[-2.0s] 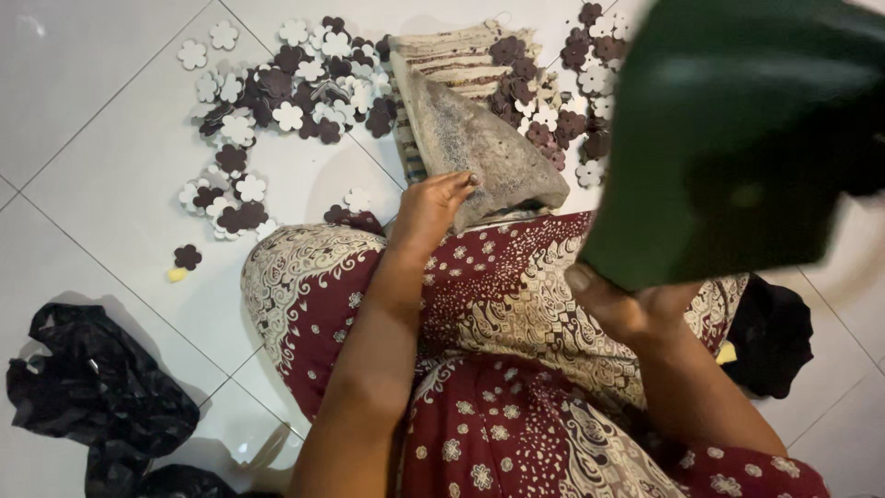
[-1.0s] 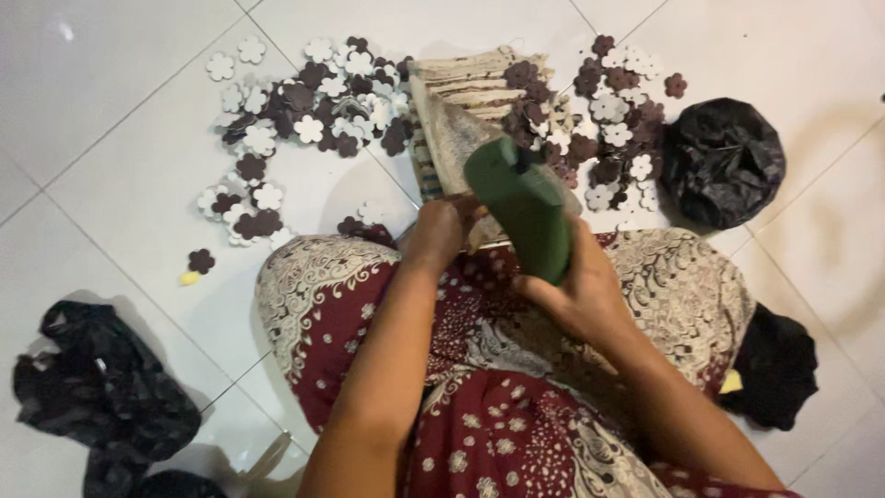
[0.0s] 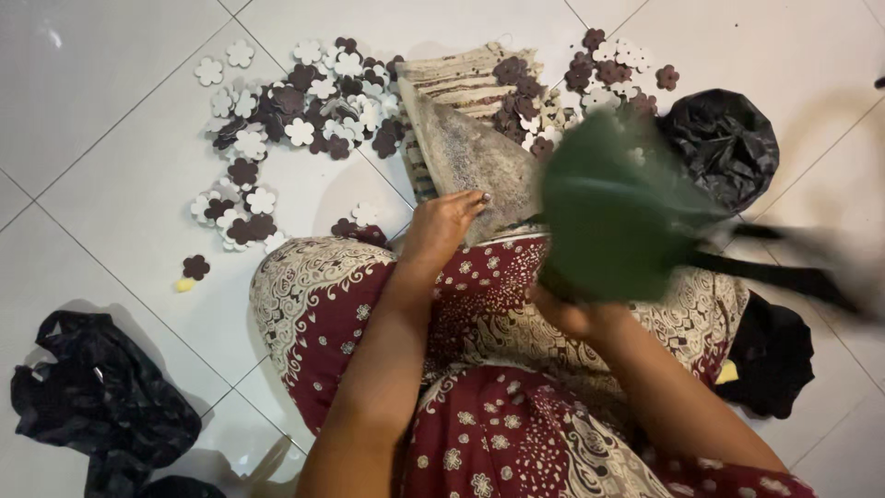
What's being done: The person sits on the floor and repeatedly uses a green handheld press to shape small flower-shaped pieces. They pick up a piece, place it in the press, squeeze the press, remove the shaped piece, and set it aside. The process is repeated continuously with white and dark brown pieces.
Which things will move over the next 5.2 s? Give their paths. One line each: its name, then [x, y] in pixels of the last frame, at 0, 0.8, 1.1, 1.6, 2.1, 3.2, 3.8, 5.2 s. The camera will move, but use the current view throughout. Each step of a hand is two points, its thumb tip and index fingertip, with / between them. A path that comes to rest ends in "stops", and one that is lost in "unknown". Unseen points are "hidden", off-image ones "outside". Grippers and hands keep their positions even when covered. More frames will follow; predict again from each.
green plastic shoe-last-shaped press: [615, 208] [520, 155] stops
thin metal punch: [484, 199] [447, 191] [454, 196] [443, 190] [415, 173] [415, 164] [420, 160] [451, 185]
brown and white flower piece: [365, 214] [365, 214] [365, 214] [365, 214] [365, 214] hidden [472, 202] [472, 206]
left hand: [477, 211]/[481, 206] [468, 197]/[467, 185] [474, 205]/[472, 195] [468, 197]/[466, 189] [428, 176]/[429, 168] [427, 163]/[426, 148] [441, 166]/[437, 146] [465, 196]/[463, 193]
right hand: [518, 279]/[537, 261] [497, 218]/[522, 166] [485, 212]/[490, 189] [489, 206]/[491, 189] [503, 207]/[505, 188] [369, 214]/[367, 205] [479, 202]/[487, 190] [521, 218]/[549, 173]

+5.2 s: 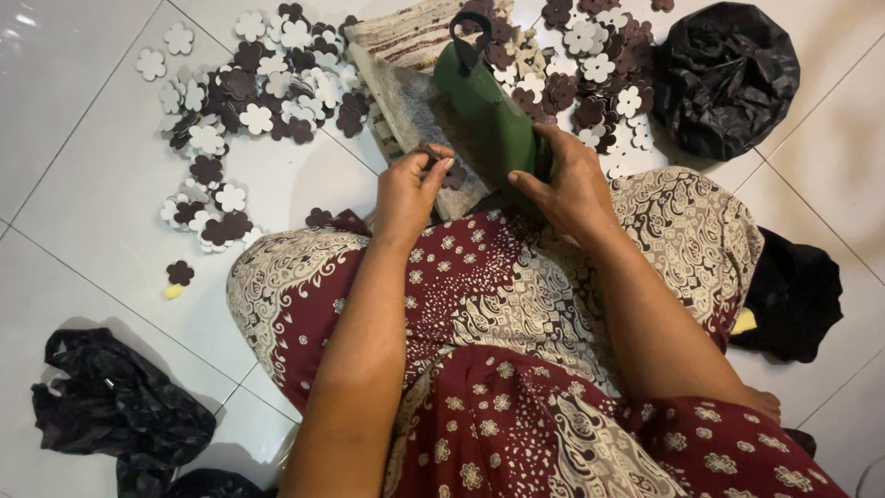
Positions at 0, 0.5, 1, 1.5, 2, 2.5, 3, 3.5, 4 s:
green plastic shoe-last-shaped press: [491, 119] [482, 112] [525, 127] [487, 174] [475, 177] [495, 169] [640, 117] [508, 159] [487, 162]
thin metal punch: [433, 154] [454, 162] [465, 157] hidden hidden hidden [472, 161] [474, 162] hidden
left hand: [449, 164]/[447, 160] [461, 171]/[456, 161] [463, 166]/[467, 165] [457, 181]/[460, 174] [457, 177]/[461, 164] [461, 169]/[469, 157] [474, 172]/[477, 160] [473, 170]/[467, 157] [470, 176]/[466, 167]
right hand: [511, 181]/[537, 127] [483, 194]/[537, 114] [533, 245]/[573, 157] [512, 251]/[541, 164] [495, 249]/[531, 161] [512, 250]/[531, 173] [544, 261]/[597, 171] [527, 253]/[564, 167] [513, 245]/[542, 154]

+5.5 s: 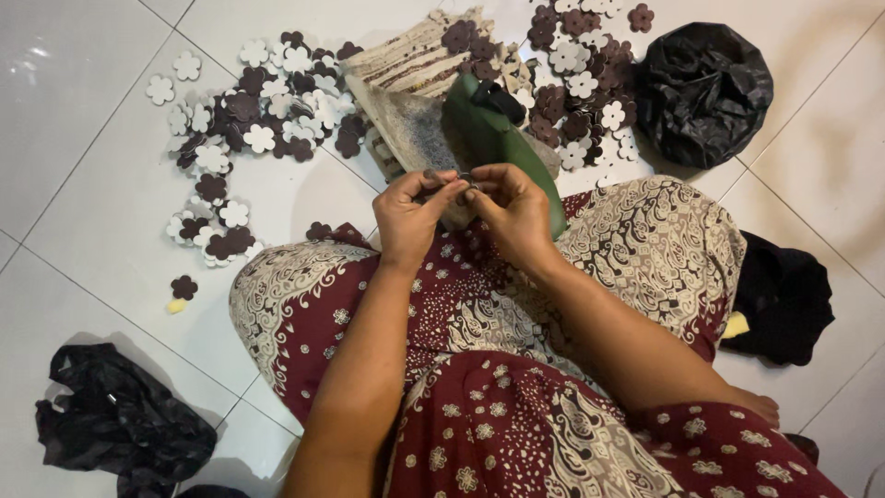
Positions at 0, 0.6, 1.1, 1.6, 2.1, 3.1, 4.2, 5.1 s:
green plastic shoe-last-shaped press: [501, 142] [501, 142] [501, 142] [501, 142] [501, 142] [488, 142] [480, 138] [468, 176]
thin metal punch: [442, 176] [398, 159] [402, 148] [302, 154] [324, 144] [419, 162] [450, 170] hidden
brown and white flower piece: [467, 184] [469, 184] [550, 104] hidden hidden hidden hidden hidden
brown and white flower piece: [347, 144] [347, 144] [347, 144] hidden hidden [445, 181] [447, 184] hidden
left hand: [456, 184]/[451, 177] [407, 158]/[412, 142] [419, 150]/[419, 136] [307, 148]/[299, 130] [328, 136]/[323, 119] [435, 168]/[435, 163] [451, 181]/[450, 166] [456, 181]/[455, 173]
right hand: [469, 193]/[476, 176] [480, 190]/[485, 175] [540, 118]/[548, 95] [369, 156]/[360, 143] [409, 166]/[400, 157] [497, 200]/[530, 136] [486, 220]/[523, 127] [500, 252]/[530, 156]

